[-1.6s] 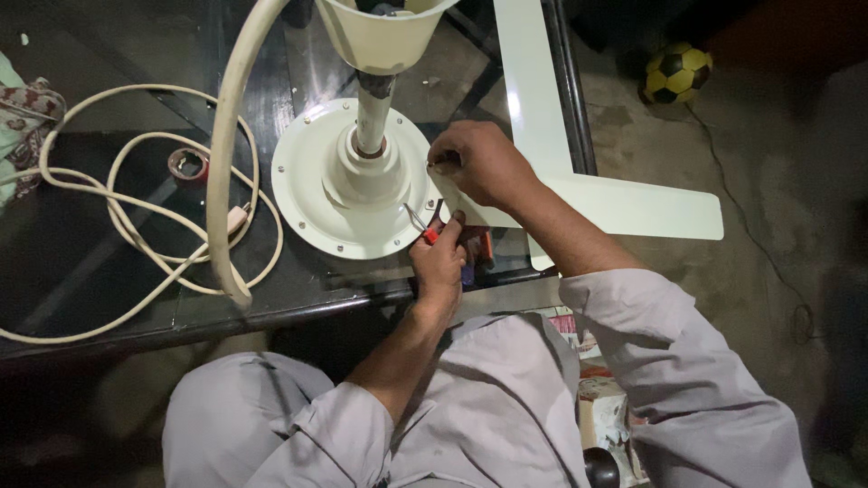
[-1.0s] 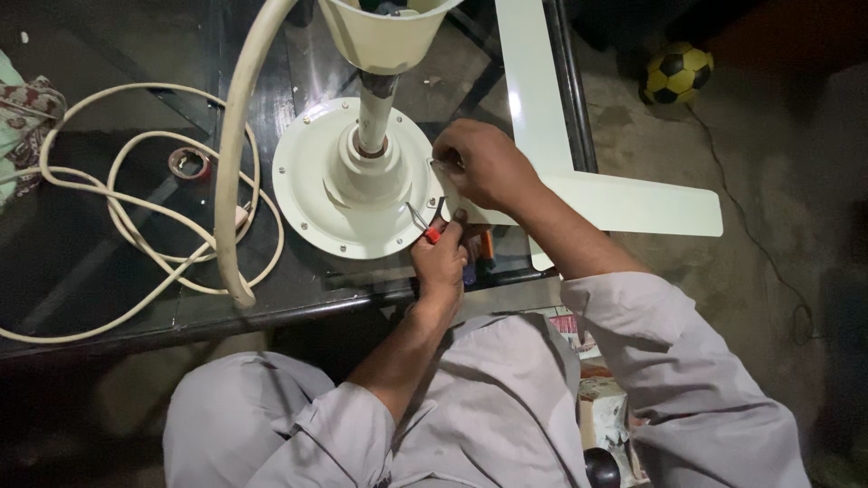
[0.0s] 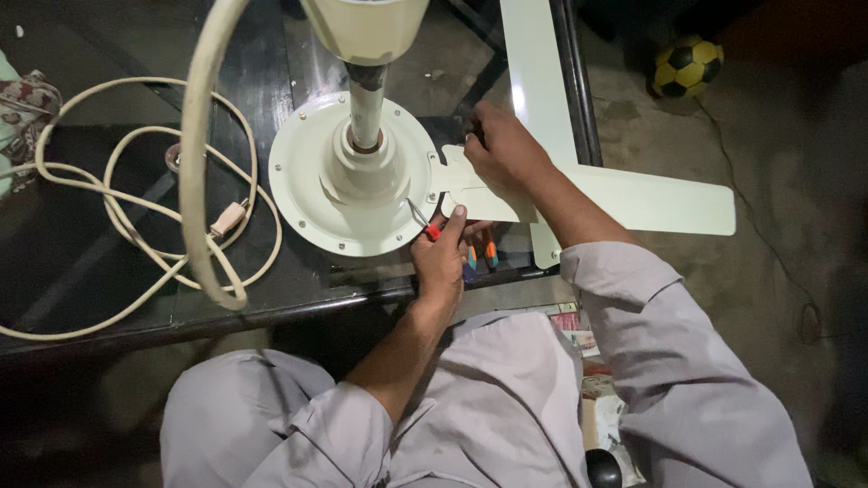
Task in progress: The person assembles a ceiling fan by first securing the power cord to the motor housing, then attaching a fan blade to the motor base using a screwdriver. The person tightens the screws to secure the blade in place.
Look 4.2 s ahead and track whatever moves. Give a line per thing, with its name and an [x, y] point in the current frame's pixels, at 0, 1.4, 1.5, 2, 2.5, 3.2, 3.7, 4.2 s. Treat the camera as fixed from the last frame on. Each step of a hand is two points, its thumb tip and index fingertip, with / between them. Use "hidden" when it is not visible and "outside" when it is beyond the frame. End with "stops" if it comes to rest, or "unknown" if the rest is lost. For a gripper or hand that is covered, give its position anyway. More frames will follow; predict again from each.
left hand: [458, 209]/[467, 208] [455, 208]/[457, 206] [456, 207]/[455, 206] [460, 202]/[462, 198] [463, 203]/[459, 201] [461, 204]/[458, 201] [460, 205]/[454, 202] [460, 210]/[448, 202]
right hand: [470, 138]/[475, 129] [466, 139]/[476, 126] [466, 140]/[475, 126] [463, 140]/[473, 126] [463, 139]/[471, 125] [460, 136]/[468, 121] [444, 147]/[448, 133] [440, 164]/[434, 153]

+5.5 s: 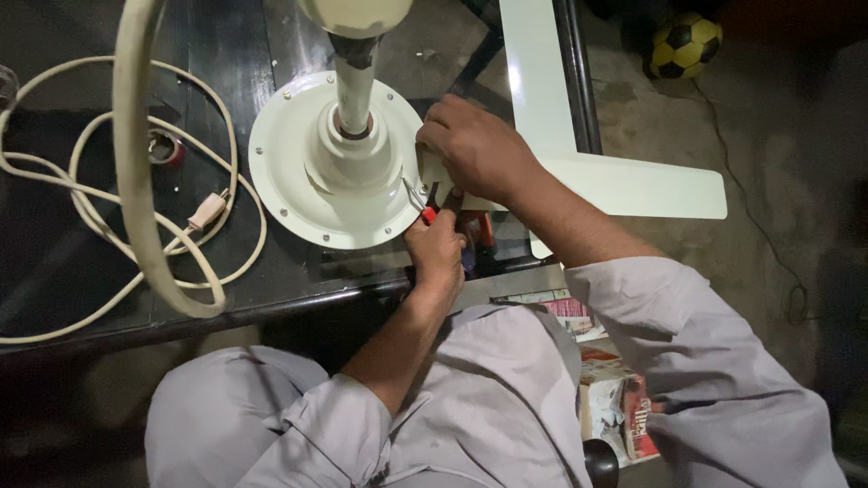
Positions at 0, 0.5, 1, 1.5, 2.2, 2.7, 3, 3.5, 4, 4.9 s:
right hand: [439, 150]/[423, 137] [439, 147]/[430, 138] [439, 148]/[432, 138] [426, 146]/[444, 137] [432, 150]/[440, 137] [436, 156]/[432, 139] [427, 147]/[444, 136] [425, 150]/[439, 140] [431, 152]/[436, 137] [433, 143]/[440, 129]

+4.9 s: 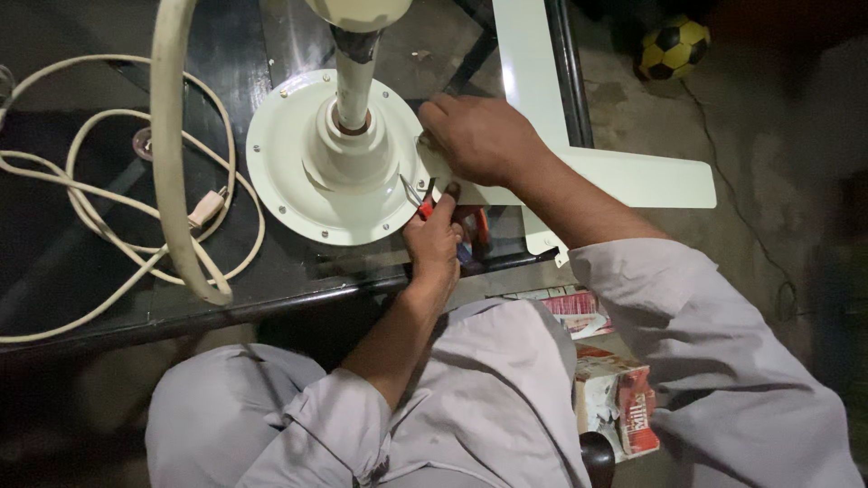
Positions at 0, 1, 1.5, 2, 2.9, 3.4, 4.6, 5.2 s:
white fan blade: [571, 176] [576, 177] [574, 175] [577, 178] [577, 174] [580, 176] [590, 173] [589, 173]
purple-handled screwdriver with red collar: [426, 209] [425, 210] [428, 209] [425, 209] [427, 207] [428, 207] [462, 114] [453, 115]
left hand: [450, 193]/[439, 188] [453, 198]/[443, 193] [453, 194]/[443, 189] [452, 198]/[443, 194] [447, 193]/[444, 185] [453, 186]/[451, 188] [454, 184]/[456, 173] [455, 186]/[457, 174]
right hand: [429, 140]/[435, 127] [425, 150]/[426, 132] [433, 158]/[423, 133] [424, 145]/[432, 130] [438, 147]/[463, 126] [463, 254]/[470, 222] [490, 104]/[499, 66] [479, 112]/[485, 72]

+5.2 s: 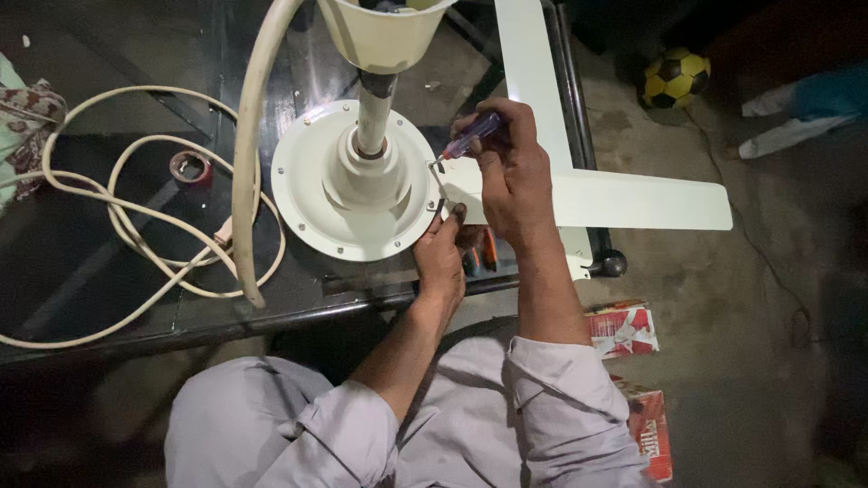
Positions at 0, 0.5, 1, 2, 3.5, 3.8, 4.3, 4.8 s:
purple-handled screwdriver with red collar: [456, 146] [452, 146] [448, 142] [453, 140] [456, 185] [455, 186] [455, 193] [454, 195]
right hand: [479, 144]/[484, 110] [469, 156]/[459, 88] [468, 140]/[464, 88] [465, 125]/[472, 95] [462, 173]/[486, 145] [456, 175]/[483, 146] [452, 190]/[476, 159] [449, 194]/[475, 164]

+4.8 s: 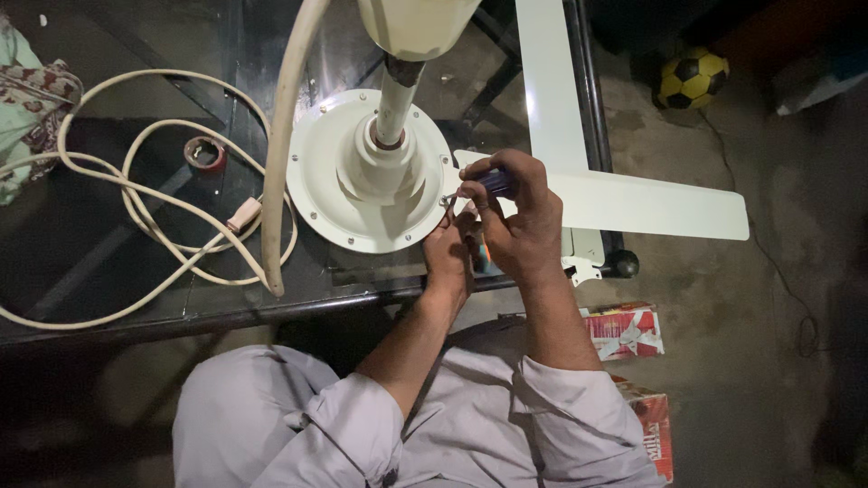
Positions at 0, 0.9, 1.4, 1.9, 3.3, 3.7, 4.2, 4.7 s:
right hand: [466, 188]/[494, 158] [454, 186]/[479, 129] [454, 181]/[477, 120] [460, 166]/[499, 123] [472, 218]/[478, 144] [449, 176]/[492, 127] [454, 173]/[497, 130] [463, 174]/[485, 133]

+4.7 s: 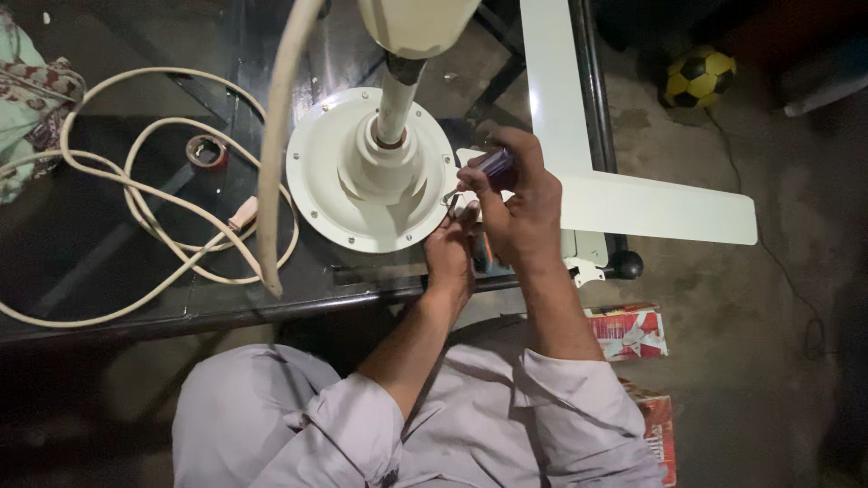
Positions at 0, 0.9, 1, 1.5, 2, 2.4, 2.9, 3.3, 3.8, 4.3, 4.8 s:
right hand: [466, 172]/[488, 130] [472, 213]/[472, 147] [466, 219]/[471, 148] [481, 209]/[475, 141] [471, 177]/[500, 138] [469, 176]/[480, 123] [473, 178]/[484, 129] [469, 180]/[482, 121] [470, 190]/[484, 128] [467, 199]/[484, 146] [465, 182]/[494, 147]

